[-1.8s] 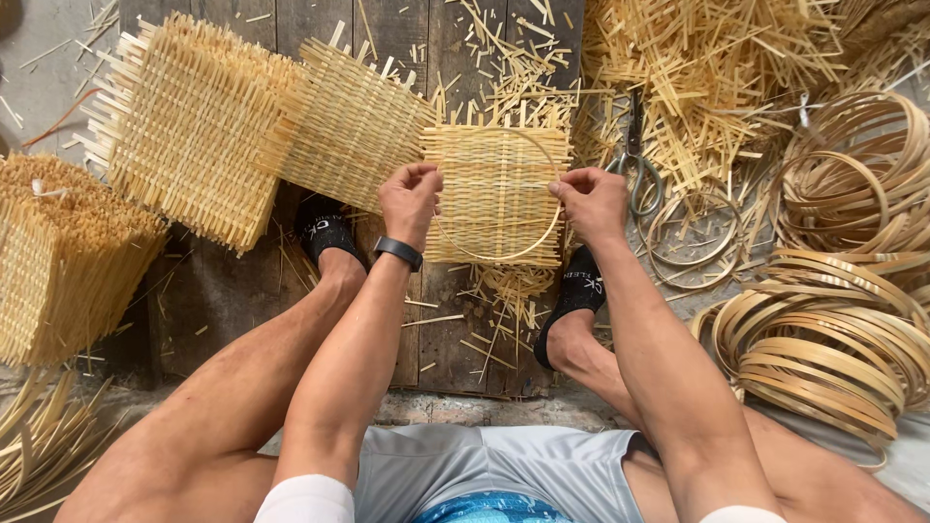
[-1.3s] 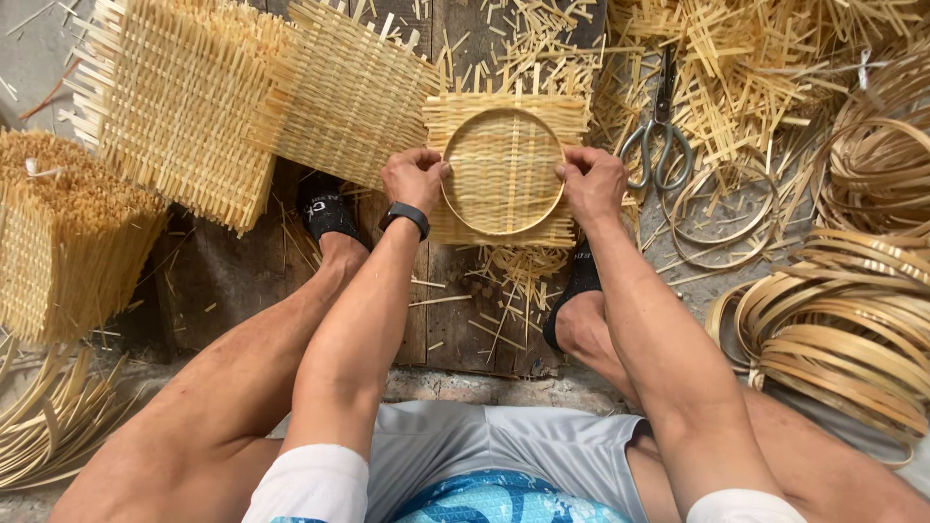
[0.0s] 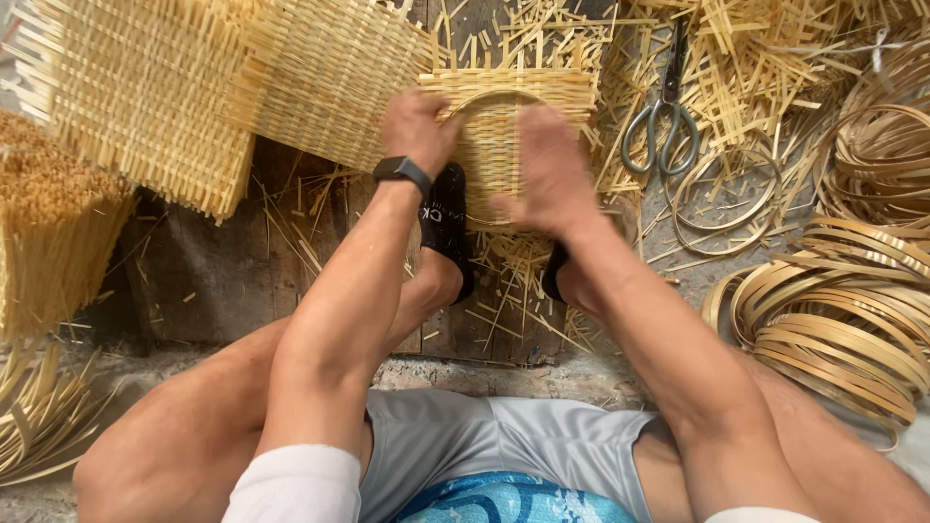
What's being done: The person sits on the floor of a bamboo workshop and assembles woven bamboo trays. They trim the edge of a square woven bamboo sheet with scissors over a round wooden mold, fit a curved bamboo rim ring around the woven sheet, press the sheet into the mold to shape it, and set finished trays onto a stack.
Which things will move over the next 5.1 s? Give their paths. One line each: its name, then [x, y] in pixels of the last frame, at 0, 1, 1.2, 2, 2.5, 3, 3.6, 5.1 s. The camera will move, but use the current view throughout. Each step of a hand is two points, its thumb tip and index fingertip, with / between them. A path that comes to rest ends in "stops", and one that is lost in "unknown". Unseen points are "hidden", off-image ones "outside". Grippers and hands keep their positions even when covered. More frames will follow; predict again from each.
bamboo rim ring: [501, 151] [505, 168] [507, 162] [512, 156] [522, 159] [513, 155] [535, 154] [523, 163]
woven bamboo sheet: [501, 148] [507, 153] [511, 154] [531, 153] [535, 152] [522, 149] [543, 148] [532, 157]
round dark wooden mold: hidden hidden hidden [513, 153] [525, 159] [516, 155] [537, 154] [527, 161]
large metal scissors: [667, 106] [667, 106] [667, 106] [657, 103] [654, 174] [585, 163] [614, 190] [613, 161]
left hand: [460, 114]/[453, 108] [502, 73]/[499, 87] [524, 115]/[508, 84] [521, 179]/[493, 136] [522, 201]/[564, 129] [516, 201]/[513, 121] [567, 183]/[528, 126] [548, 202]/[520, 123]
right hand: [505, 191]/[514, 119] [513, 91]/[511, 108] [597, 57]/[577, 61] [634, 152]/[669, 129] [630, 194]/[647, 206] [562, 178]/[576, 208] [620, 212]/[644, 219] [615, 169]/[645, 174]

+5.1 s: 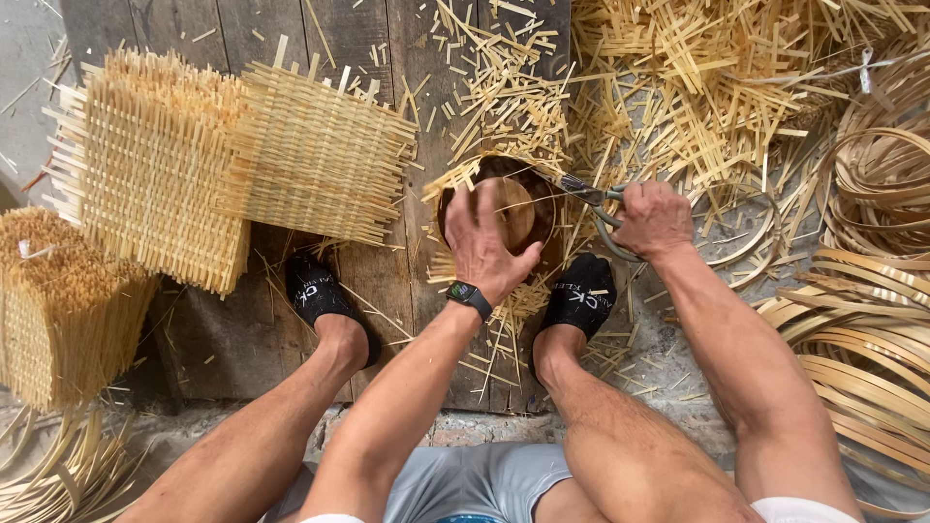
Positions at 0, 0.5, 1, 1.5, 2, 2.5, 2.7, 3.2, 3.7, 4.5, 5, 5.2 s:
bamboo rim ring: [500, 214] [500, 219] [501, 217] [500, 220] [502, 221] [500, 219] [504, 222] [503, 226] [506, 232] [513, 235] [510, 234] [506, 218]
round dark wooden mold: [503, 212] [504, 216] [505, 217] [503, 221] [505, 220] [501, 220] [505, 224] [505, 226] [508, 235] [513, 240] [509, 234] [504, 218]
large metal scissors: [599, 199] [594, 190] [579, 186] [581, 194] [586, 202] [593, 196] [582, 194] [582, 194] [646, 146] stops
left hand: [531, 248]/[489, 179] [521, 251]/[511, 178] [529, 245]/[498, 176] [500, 266]/[527, 193] [534, 254]/[504, 183] [528, 258]/[508, 185] [520, 267]/[532, 195] [510, 270]/[532, 203] [521, 212]/[475, 176] [484, 168]/[474, 160] [464, 213]/[460, 217] [478, 249]/[481, 247]
right hand: [603, 206]/[634, 209] [598, 203]/[633, 194] [586, 213]/[624, 188] [596, 204]/[621, 204] [606, 211]/[625, 214] [613, 202]/[635, 203] [599, 209]/[627, 191] [599, 202]/[623, 199] [619, 206]/[670, 176] [561, 229]/[582, 217] [560, 229]/[568, 221] [544, 250]/[544, 252]

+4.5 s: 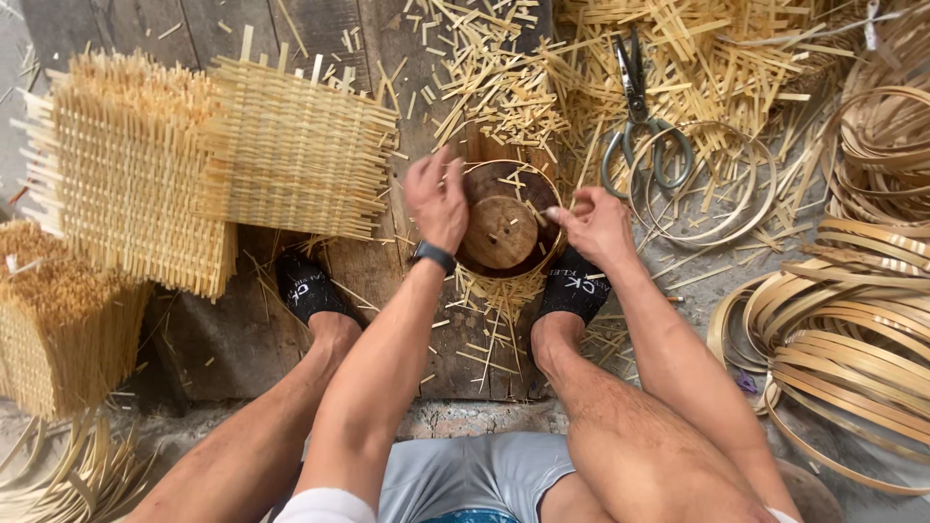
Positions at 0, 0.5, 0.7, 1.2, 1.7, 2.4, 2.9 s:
bamboo rim ring: [504, 219] [502, 218] [497, 202] [490, 212] [506, 195] outside hidden
woven bamboo sheet: hidden hidden hidden [484, 207] [500, 189] outside hidden
round dark wooden mold: [504, 224] [501, 218] [495, 202] [506, 218] [522, 209] [620, 209] [493, 195]
left hand: [469, 151]/[459, 142] [452, 199]/[449, 203] [470, 235]/[473, 233] [465, 226]/[457, 193] [467, 209]/[471, 178] [365, 3]/[380, 9] [441, 170]/[435, 157]
right hand: [555, 210]/[577, 196] [554, 210]/[562, 202] [538, 232]/[538, 235] [516, 234]/[544, 180] [509, 220]/[540, 190] [660, 225]/[631, 182] [544, 193]/[539, 182]

